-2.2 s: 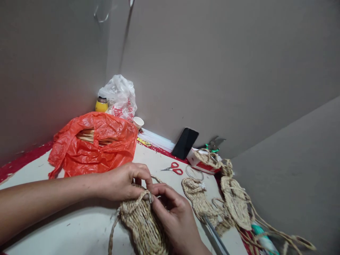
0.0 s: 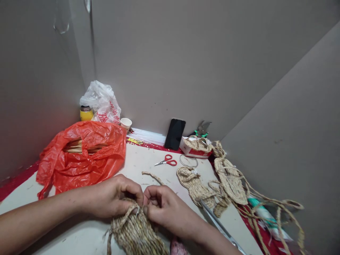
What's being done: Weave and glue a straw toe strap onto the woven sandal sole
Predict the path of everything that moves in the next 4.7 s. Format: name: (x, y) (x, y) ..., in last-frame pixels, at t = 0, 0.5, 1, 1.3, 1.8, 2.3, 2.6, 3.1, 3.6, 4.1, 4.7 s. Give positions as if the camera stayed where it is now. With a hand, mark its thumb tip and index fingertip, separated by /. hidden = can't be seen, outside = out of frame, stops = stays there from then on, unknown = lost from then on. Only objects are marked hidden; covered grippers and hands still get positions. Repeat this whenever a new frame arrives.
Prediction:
woven straw sandal sole with toe strap: (137, 232) (142, 228) (138, 229) (137, 230) (138, 229) (135, 228) (135, 231) (138, 230) (137, 224) (138, 220) (135, 214)
left hand: (136, 209)/(140, 214) (142, 204)/(141, 203) (143, 204)/(140, 202) (144, 204)/(138, 204) (140, 204)/(142, 200) (139, 205)/(142, 195) (139, 207)/(142, 198) (138, 203)/(142, 199) (137, 197)/(141, 195) (142, 194)/(142, 189) (141, 191)/(136, 179)
right hand: (150, 215)/(145, 210) (146, 205)/(146, 203) (142, 202)/(143, 200) (144, 210)/(144, 202) (146, 209)/(145, 204) (144, 205)/(144, 205) (144, 207)/(144, 206) (146, 203)/(143, 203) (145, 201)/(144, 201) (144, 197)/(143, 196) (144, 195)/(137, 190)

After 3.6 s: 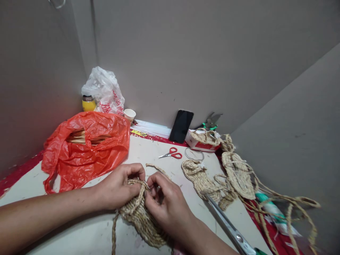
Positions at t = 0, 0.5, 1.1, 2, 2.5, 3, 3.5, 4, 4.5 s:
woven straw sandal sole with toe strap: (141, 215) (142, 211) (140, 205) (141, 191) (141, 197) (143, 204) (142, 207) (142, 209) (141, 204)
left hand: (142, 189)/(145, 187) (147, 186)/(147, 181) (146, 183)/(141, 171) (146, 170)/(144, 170) (146, 175)/(144, 169) (147, 178)/(146, 171) (148, 181)/(146, 175) (146, 185)/(145, 176) (146, 183)/(144, 175)
right hand: (150, 192)/(148, 192) (149, 189)/(147, 188) (149, 187)/(142, 182) (155, 174)/(151, 169) (153, 175)/(149, 170) (156, 176)/(152, 178) (153, 179)/(153, 181) (154, 181)/(154, 185) (156, 181)/(151, 180)

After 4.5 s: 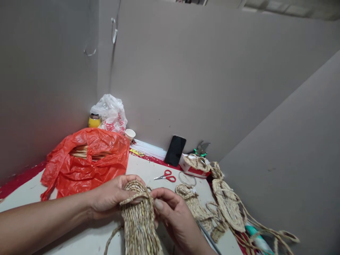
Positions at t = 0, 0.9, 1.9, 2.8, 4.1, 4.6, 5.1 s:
woven straw sandal sole with toe strap: (139, 221) (138, 227) (132, 223) (129, 224) (137, 187) (127, 198) (132, 236)
left hand: (145, 200)/(143, 193) (144, 204)/(143, 195) (144, 197)/(140, 194) (142, 203)/(139, 199) (146, 183)/(153, 182) (139, 193)/(142, 189) (151, 231)/(153, 226)
right hand: (154, 199)/(148, 199) (150, 202)/(152, 201) (142, 205)/(137, 203) (140, 207)/(139, 214) unknown

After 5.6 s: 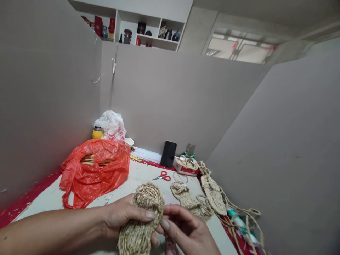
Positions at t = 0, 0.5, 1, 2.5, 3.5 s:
woven straw sandal sole with toe strap: (142, 220) (140, 221) (142, 212) (140, 214) (139, 215)
left hand: (155, 217)/(163, 219) (154, 223)/(163, 225) (154, 207)/(154, 204) (156, 211)/(156, 207) (155, 212)/(156, 206)

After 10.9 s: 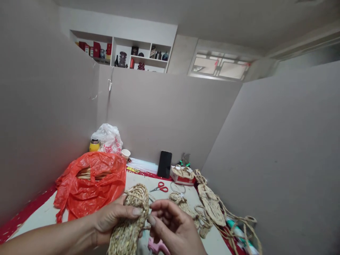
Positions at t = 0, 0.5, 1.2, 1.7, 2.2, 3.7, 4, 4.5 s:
woven straw sandal sole with toe strap: (130, 221) (133, 220) (148, 204) (141, 221) (136, 239) (145, 215) (146, 218) (141, 229)
left hand: (141, 214)/(146, 212) (145, 217)/(148, 216) (136, 220)/(148, 194) (140, 191)/(143, 193) (144, 216)/(150, 202) (144, 211)/(142, 209) (144, 215)/(143, 215) (140, 222)/(142, 225)

